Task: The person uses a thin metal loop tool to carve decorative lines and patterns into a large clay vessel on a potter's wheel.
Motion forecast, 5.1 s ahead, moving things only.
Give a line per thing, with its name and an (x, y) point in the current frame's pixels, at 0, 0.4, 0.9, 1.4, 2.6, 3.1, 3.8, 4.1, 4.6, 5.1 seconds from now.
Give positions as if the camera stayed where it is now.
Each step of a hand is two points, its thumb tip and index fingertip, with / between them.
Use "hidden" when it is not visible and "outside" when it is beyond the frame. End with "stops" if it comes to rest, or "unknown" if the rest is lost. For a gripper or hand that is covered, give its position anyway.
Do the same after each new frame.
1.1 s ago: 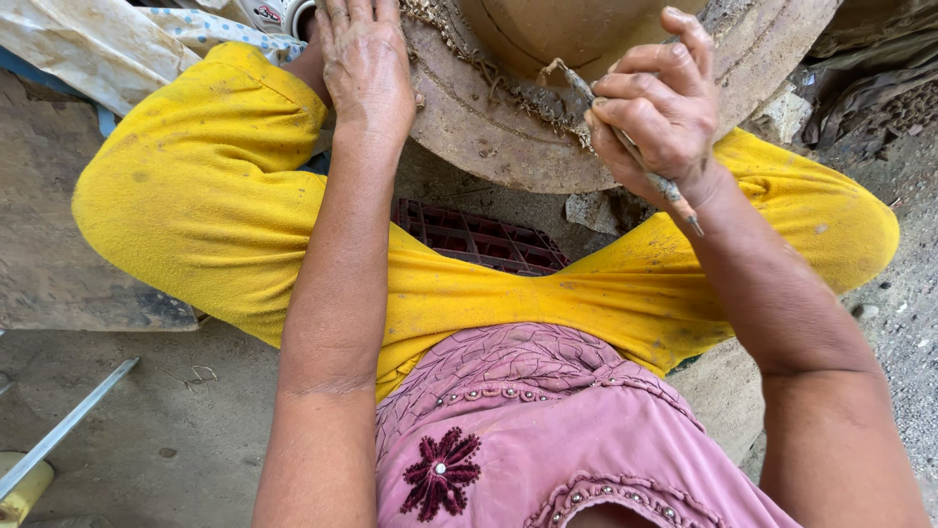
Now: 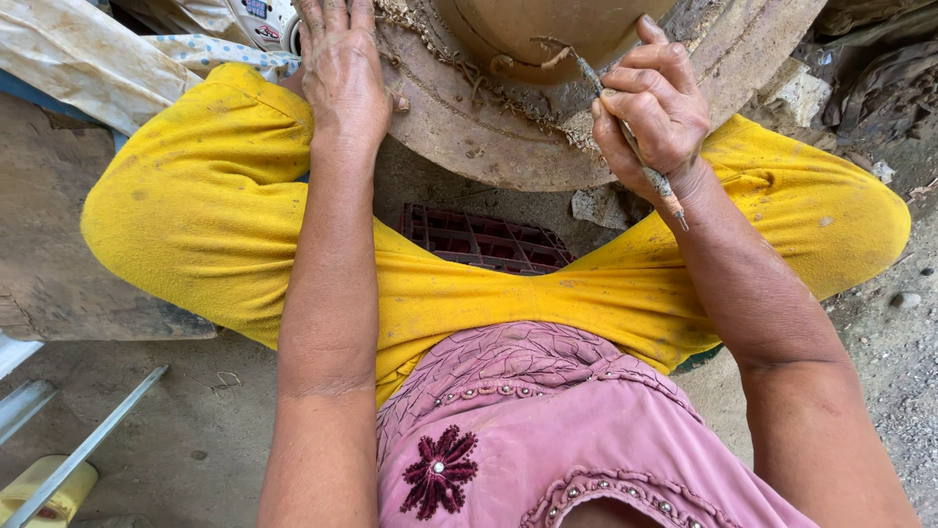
thin metal loop carving tool: (621, 125) (628, 129) (586, 179) (654, 92) (674, 73) (712, 72) (692, 92) stops
left hand: (400, 98)/outside (373, 82)/outside (512, 147)/(521, 134) (443, 131)/(376, 32) (434, 131)/(377, 27) (430, 128)/(372, 22) (403, 109)/(368, 15) (381, 96)/(361, 16) (392, 109)/(359, 12) (403, 111)/(359, 9)
right hand: (601, 100)/(608, 108) (610, 101)/(616, 110) (567, 162)/(580, 171) (608, 72)/(618, 73) (637, 68)/(650, 74) (660, 58)/(674, 55) (641, 55)/(653, 61) (645, 54)/(653, 55) (658, 63)/(663, 66) (645, 53)/(655, 60)

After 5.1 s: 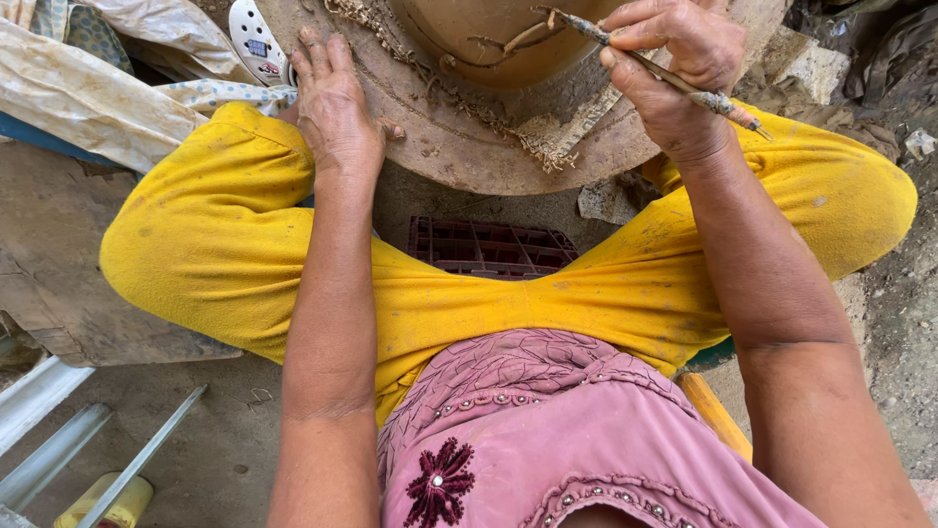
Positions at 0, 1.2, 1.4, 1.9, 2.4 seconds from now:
thin metal loop carving tool: (663, 73) (670, 62) (693, 61) (690, 75) (662, 81)
left hand: (390, 129)/(335, 39) (373, 116)/outside (368, 114)/outside (410, 149)/(321, 45) (401, 146)/(319, 38)
right hand: (607, 45)/(616, 51) (633, 47)/(640, 46) (644, 46)/(653, 44) (642, 38)/(654, 41) (617, 47)/(631, 48)

